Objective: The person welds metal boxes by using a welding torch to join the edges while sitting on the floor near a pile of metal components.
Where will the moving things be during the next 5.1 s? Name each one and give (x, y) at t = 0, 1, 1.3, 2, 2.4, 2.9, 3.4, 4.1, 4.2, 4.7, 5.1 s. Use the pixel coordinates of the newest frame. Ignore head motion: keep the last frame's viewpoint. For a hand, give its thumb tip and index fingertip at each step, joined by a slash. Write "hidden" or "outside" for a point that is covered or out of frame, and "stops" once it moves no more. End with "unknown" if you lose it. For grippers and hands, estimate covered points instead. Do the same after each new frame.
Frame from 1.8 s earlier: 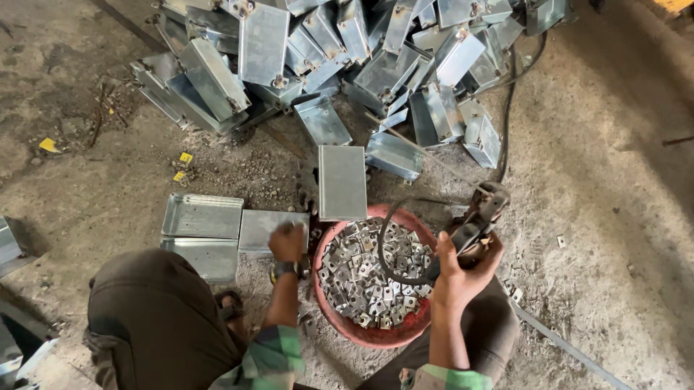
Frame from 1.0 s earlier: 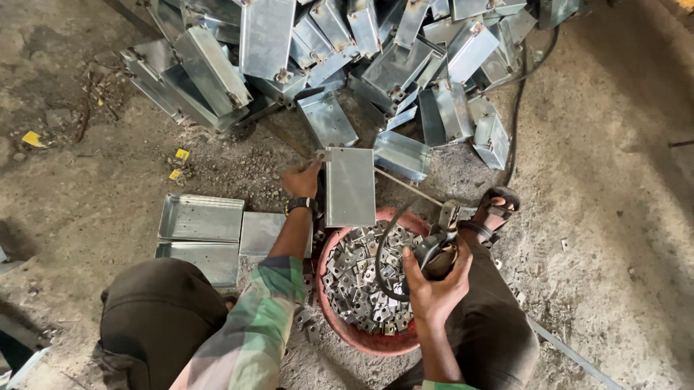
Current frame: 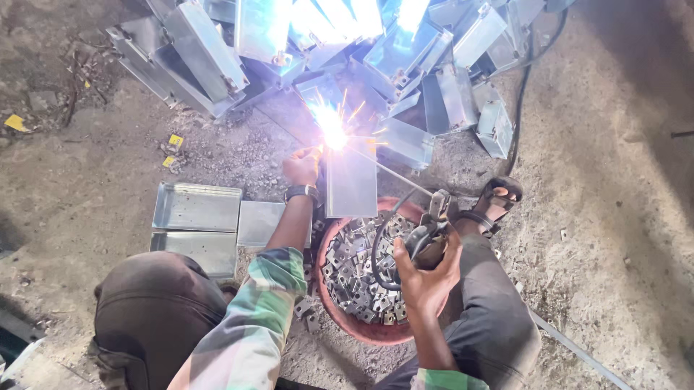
welding electrode holder: (427, 229) (423, 224) (428, 228) (393, 237) (395, 241) (391, 242) (422, 238) (570, 207) (577, 209) (563, 218) (526, 224)
galvanized metal box: (351, 178) (351, 178) (351, 178) (351, 178) (351, 178) (351, 178) (351, 178) (343, 167) (344, 173) (347, 180) (347, 180)
small metal tab with hole: (324, 146) (323, 142) (323, 140) (377, 205) stops
left hand: (319, 147)/(316, 147) (316, 152)/(315, 153) (315, 149)/(315, 151) (252, 163)/(246, 160) (252, 168)/(243, 163) (252, 167)/(243, 165) (286, 167)/(282, 165) (381, 182)/(372, 164) (380, 161)/(360, 143) (310, 195)/(302, 194) (344, 260)/(334, 251)
right hand: (400, 243)/(442, 225) (396, 239)/(440, 219) (397, 235)/(447, 219) (375, 256)/(417, 230) (376, 263)/(415, 230) (373, 260)/(414, 233) (395, 244)/(452, 228) (527, 208)/(594, 208) (530, 207)/(603, 213) (518, 215)/(589, 216) (477, 230)/(547, 221)

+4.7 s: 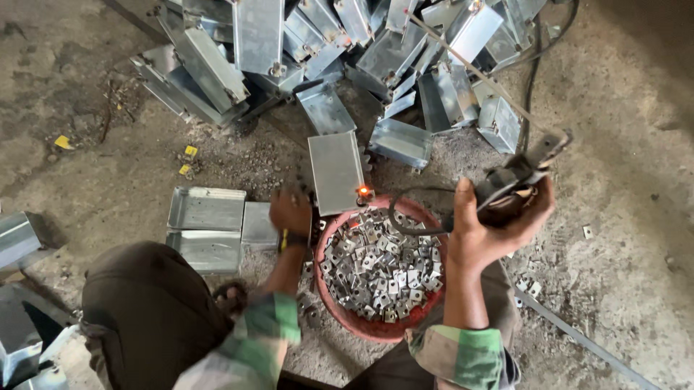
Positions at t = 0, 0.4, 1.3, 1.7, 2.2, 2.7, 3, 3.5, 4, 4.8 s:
welding electrode holder: (512, 180) (471, 188) (387, 198) (387, 199) (376, 194) (374, 194) (372, 194) (375, 195) (355, 206) (354, 207)
left hand: (301, 189)/(295, 189) (341, 254)/(332, 246) (306, 159)/(305, 162) (302, 149)/(299, 155) (305, 149)/(304, 154) (304, 155)/(306, 160) (304, 155)/(305, 161) (305, 154)/(303, 160) (273, 168)/(272, 175) (268, 184)/(268, 189)
right hand: (468, 181)/(538, 176) (425, 197)/(492, 183) (365, 217)/(408, 189) (363, 217)/(408, 189) (356, 212)/(399, 183) (353, 210)/(394, 180) (353, 210)/(391, 179) (354, 212)/(398, 184) (339, 227)/(372, 191) (339, 229)/(372, 193)

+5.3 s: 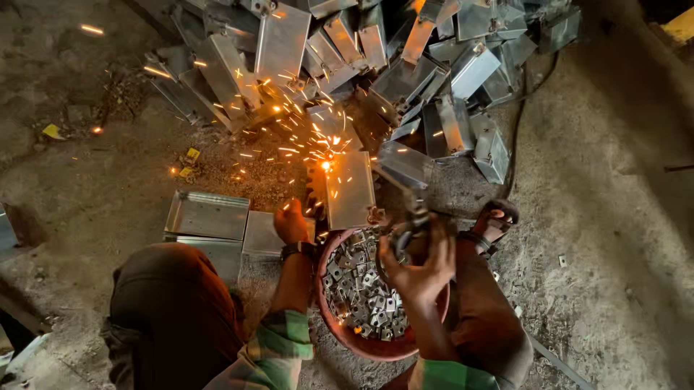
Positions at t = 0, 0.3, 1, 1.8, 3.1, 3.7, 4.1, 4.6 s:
welding electrode holder: (410, 230) (523, 237) (608, 283) (575, 246) (563, 251) (523, 238) (506, 233) (460, 231)
galvanized metal box: (350, 190) (350, 193) (459, 122) (480, 79) stops
galvanized metal box: (279, 235) (279, 235) (279, 235) (292, 236) (358, 191) stops
left hand: (296, 200)/(297, 205) (325, 209)/(336, 210) (407, 155)/(421, 136) (326, 254)/(322, 228) (361, 251)/(362, 242) (342, 279)/(334, 262) (317, 248)/(319, 239) (323, 167)/(316, 163)
right hand: (390, 235)/(434, 215) (492, 233)/(546, 234) (588, 265)/(639, 284) (541, 242)/(588, 245) (534, 245)/(580, 247) (494, 239)/(541, 230) (478, 237)/(521, 225) (431, 238)/(474, 223)

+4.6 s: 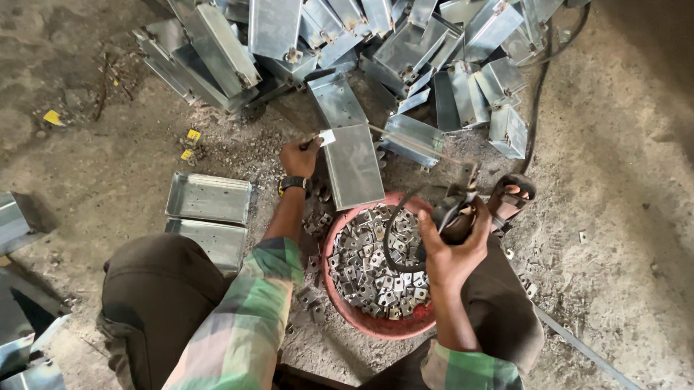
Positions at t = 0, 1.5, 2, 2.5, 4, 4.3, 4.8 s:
welding electrode holder: (457, 206) (413, 196) (408, 194) (407, 193) (437, 197) (471, 197) (501, 188)
small metal tab with hole: (326, 136) (326, 141) hidden hidden (271, 159) stops
left hand: (319, 141)/(312, 137) (318, 145)/(313, 149) (316, 147)/(314, 148) (314, 153)/(314, 149) (260, 172)/(259, 177) (252, 174)/(251, 172) (255, 156)/(257, 141)
right hand: (425, 213)/(473, 196) (387, 209)/(432, 184) (385, 211)/(428, 185) (383, 209)/(421, 180) (407, 209)/(455, 190) (440, 203)/(490, 190) (470, 191)/(520, 182)

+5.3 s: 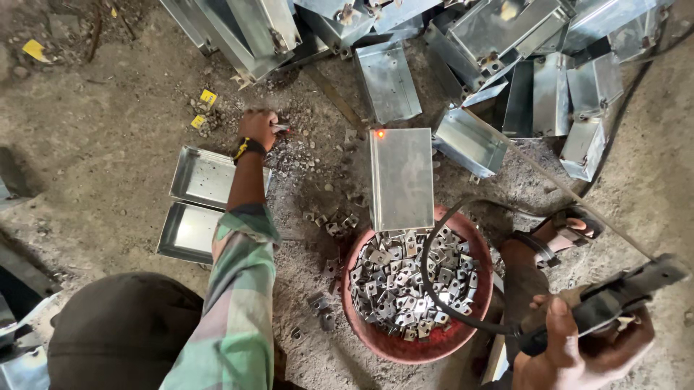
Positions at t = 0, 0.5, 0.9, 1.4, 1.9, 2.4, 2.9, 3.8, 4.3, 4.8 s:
welding electrode holder: (607, 305) (558, 289) (515, 281) (481, 277) (458, 267) (456, 266) (454, 264) (425, 276) stops
small metal tab with hole: (281, 128) (364, 156) (366, 159) (356, 141) (356, 141) (357, 141) (357, 141) hidden hidden hidden
left hand: (275, 125)/(276, 119) (350, 158)/(350, 152) (356, 164)/(346, 148) (344, 145)/(339, 143) (341, 141)/(341, 147) (335, 141)/(335, 140) (343, 139)/(340, 144) (289, 132)/(275, 125) (281, 135)/(271, 127) (280, 134)/(269, 126)
right hand: (559, 301)/(628, 295) (516, 289)/(569, 284) (479, 287)/(539, 278) (442, 283)/(510, 271) (420, 280)/(485, 261) (417, 284)/(479, 259) (420, 277)/(483, 261) (398, 288)/(456, 266) (395, 288)/(455, 269) (392, 289)/(452, 272)

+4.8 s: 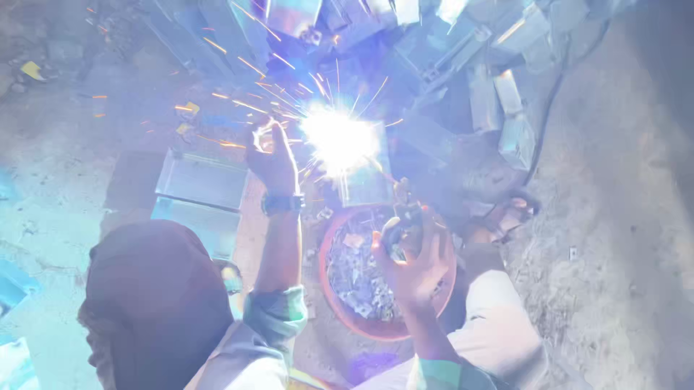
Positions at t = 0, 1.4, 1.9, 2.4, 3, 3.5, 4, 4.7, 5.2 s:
welding electrode holder: (402, 222) (608, 240) (545, 221) (496, 218) (459, 206) (440, 203) (439, 202) (434, 209) (416, 216)
left hand: (276, 129)/(267, 123) (351, 249)/(337, 239) (327, 230)/(324, 233) (353, 142)/(358, 135) (341, 137)/(337, 138) (340, 134)/(335, 135) (329, 143)/(333, 138) (334, 135)/(332, 138) (301, 151)/(294, 150)
right hand: (380, 237)/(424, 210) (566, 236)/(625, 238) (503, 228)/(558, 218) (461, 220)/(511, 207) (429, 217)/(478, 199) (413, 215)/(461, 197) (413, 216)/(459, 194) (407, 216)/(459, 197) (397, 230)/(439, 202)

